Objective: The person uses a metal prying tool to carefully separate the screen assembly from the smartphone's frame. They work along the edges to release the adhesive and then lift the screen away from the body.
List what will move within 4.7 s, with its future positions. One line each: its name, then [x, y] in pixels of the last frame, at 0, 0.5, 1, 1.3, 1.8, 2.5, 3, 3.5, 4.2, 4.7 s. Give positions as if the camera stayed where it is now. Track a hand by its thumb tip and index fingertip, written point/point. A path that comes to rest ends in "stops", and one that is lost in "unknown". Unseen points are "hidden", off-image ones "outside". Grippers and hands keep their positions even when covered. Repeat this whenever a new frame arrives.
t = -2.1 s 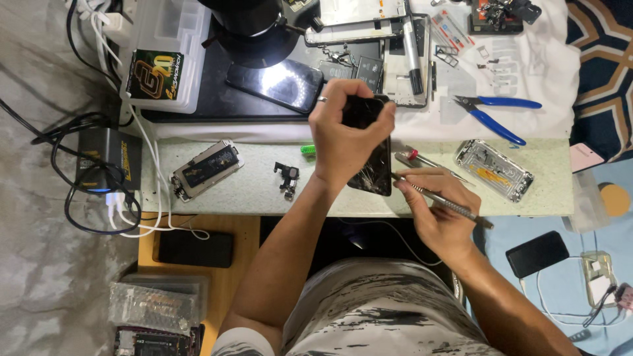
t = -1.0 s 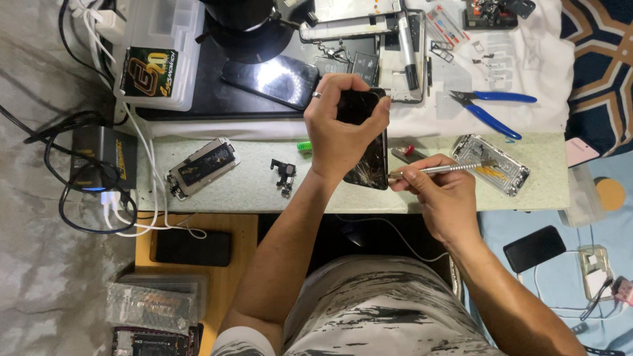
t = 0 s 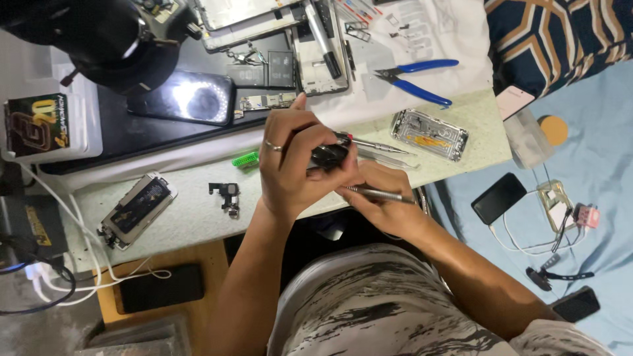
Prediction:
black smartphone with cracked screen: [326, 158] [316, 153] [313, 146] [288, 140] [282, 140] [325, 136] [327, 137] [327, 140] [329, 142] [326, 148]
silver craft knife with ribbed handle: [379, 194] [378, 204] [386, 176] [384, 171] [388, 154] [387, 176] [389, 166] [387, 166] [390, 150] [433, 174]
left hand: [350, 145]/[329, 136] [350, 147]/[325, 136] [342, 146]/[318, 123] [312, 125]/[276, 105] [286, 111]/[250, 94] [355, 141]/[333, 114] [353, 143]/[331, 117] [353, 143]/[333, 120] [353, 153]/[332, 127] [356, 154]/[309, 108]
right hand: [344, 193]/[343, 186] [343, 196]/[345, 189] [346, 183]/[349, 178] [347, 174]/[350, 171] [349, 165]/[348, 162] [346, 182]/[347, 173] [349, 178]/[345, 169] [351, 180]/[349, 171] [356, 169]/[357, 170] [389, 172]/[392, 163]

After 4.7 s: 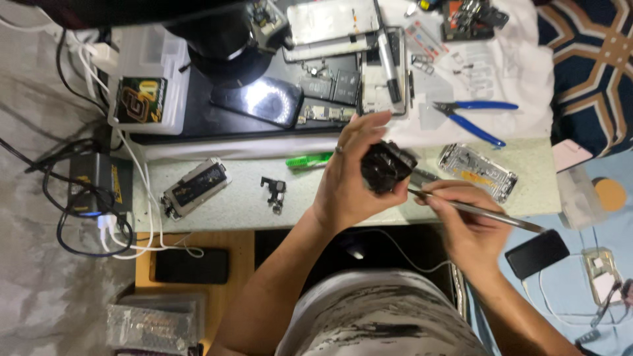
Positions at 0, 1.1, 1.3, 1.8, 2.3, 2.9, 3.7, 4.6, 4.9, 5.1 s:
black smartphone with cracked screen: [387, 166] [374, 183] [375, 183] [376, 188] [375, 188] [370, 182] [380, 181] stops
silver craft knife with ribbed handle: [477, 211] [480, 207] [481, 200] [485, 206] [483, 215] [450, 154] [434, 161] [429, 164] stops
left hand: [409, 178]/[382, 130] [400, 209]/[367, 134] [395, 210]/[368, 142] [391, 214]/[372, 147] [388, 215]/[376, 142] [383, 208]/[365, 136] [389, 209]/[372, 138] [389, 210]/[367, 142] [394, 209]/[369, 139] [388, 209]/[368, 142]
right hand: [435, 201]/[439, 193] [416, 194]/[422, 183] [423, 195]/[425, 185] [419, 199]/[431, 190] [419, 204]/[424, 193] [449, 180]/[454, 170] [453, 175]/[457, 160] [421, 191]/[429, 180] [422, 190]/[430, 185] [421, 194]/[428, 187]

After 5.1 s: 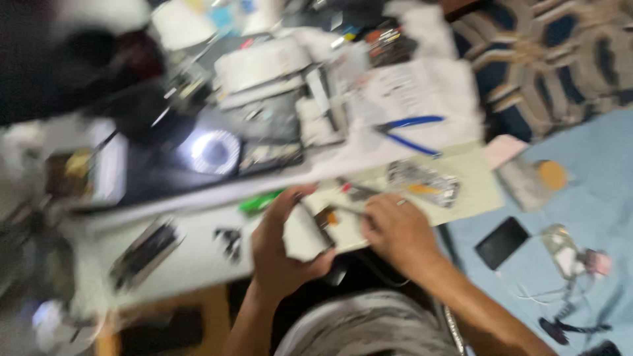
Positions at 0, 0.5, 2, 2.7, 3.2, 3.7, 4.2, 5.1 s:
black smartphone with cracked screen: [312, 223] [306, 228] [309, 219] [307, 224] [312, 219] [319, 223] [318, 224] [325, 228]
flat metal prying tool with bent tip: [358, 213] [416, 221] outside [302, 312] [298, 341] [355, 260] [299, 348] [310, 306]
left hand: [330, 247]/[294, 190] [323, 247]/[285, 193] [336, 240]/[284, 187] [336, 247]/[285, 188] [334, 240]/[288, 184] [341, 245]/[295, 187] [342, 247]/[295, 189] [348, 252]/[305, 190]
right hand: [365, 221]/[369, 214] [379, 220]/[369, 213] [346, 242]/[348, 242] [356, 239]/[358, 229] [367, 246]/[367, 243] [407, 218]/[400, 207] [374, 247]/[379, 239] [368, 230]/[366, 223]

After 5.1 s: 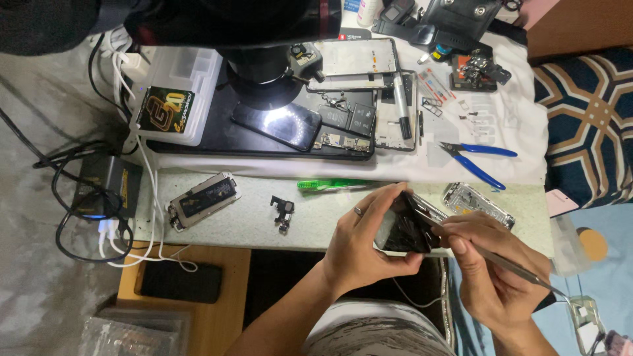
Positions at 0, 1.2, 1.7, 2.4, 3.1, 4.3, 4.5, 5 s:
black smartphone with cracked screen: [405, 223] [405, 223] [411, 228] [409, 229] [407, 216] [407, 213] [408, 208] [416, 205]
flat metal prying tool with bent tip: [494, 259] [487, 284] [496, 247] [484, 231] [498, 223] [445, 223] [454, 212] [460, 203]
left hand: [419, 253]/[400, 184] [418, 254]/[402, 183] [418, 258]/[411, 187] [418, 263]/[410, 186] [413, 247]/[398, 181] [406, 246]/[398, 183] [409, 246]/[396, 179] [411, 245]/[401, 181]
right hand: [458, 234]/[455, 227] [453, 239]/[455, 237] [464, 236]/[459, 229] [471, 232]/[463, 224] [504, 224]/[493, 218] [431, 217]/[440, 210] [434, 211]/[443, 204] [446, 201]/[457, 195]

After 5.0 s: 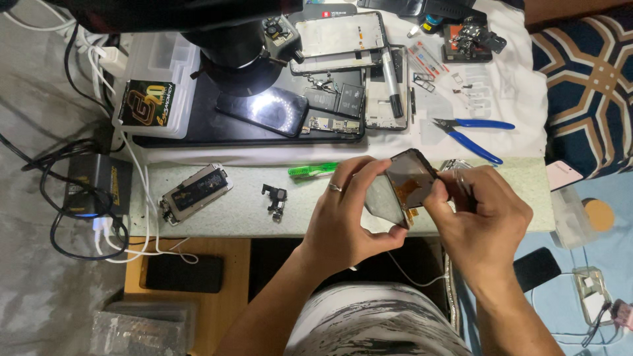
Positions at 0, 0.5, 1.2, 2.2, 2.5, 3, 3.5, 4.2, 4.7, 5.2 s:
black smartphone with cracked screen: [404, 188] [424, 223] [396, 218] [395, 210] [391, 213] [391, 212] [392, 212] [390, 214] [393, 216] [380, 208]
flat metal prying tool with bent tip: [450, 183] [419, 194] [436, 286] [452, 250] [441, 265] [445, 262] [448, 262] [444, 260] [486, 195] [411, 223]
left hand: [401, 229]/[385, 164] [424, 255]/[427, 202] [390, 213]/[362, 165] [386, 212]/[358, 160] [372, 194]/[359, 164] [364, 190]/[361, 162] [361, 190]/[360, 162] [369, 188]/[361, 162] [385, 190]/[370, 162] [381, 189]/[367, 159]
right hand: [436, 182]/[447, 175] [435, 215]/[439, 196] [419, 244]/[424, 232] [432, 224]/[430, 210] [426, 234]/[422, 219] [423, 231]/[422, 219] [424, 231]/[422, 218] [417, 255]/[419, 222] [474, 187]/[451, 188] [388, 196]/[390, 189]

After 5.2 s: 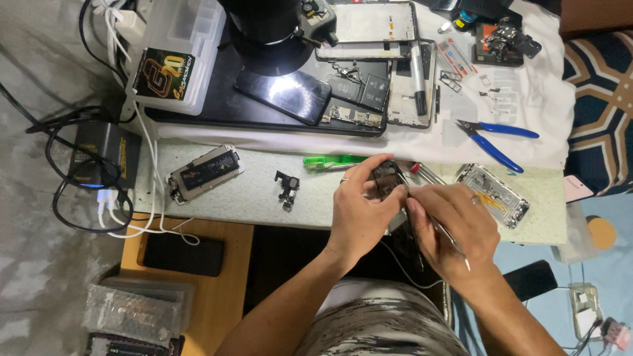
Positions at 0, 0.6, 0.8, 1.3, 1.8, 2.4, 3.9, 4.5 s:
flat metal prying tool with bent tip: [438, 227] [449, 209] [450, 203] [455, 193] [431, 220] [451, 197] [441, 236] [439, 205]
right hand: [416, 197]/[420, 190] [421, 193]/[418, 186] [425, 191]/[421, 185] [433, 188]/[428, 180] [407, 190]/[407, 186] [425, 186]/[421, 183] [418, 201]/[419, 195] [411, 185]/[411, 180]

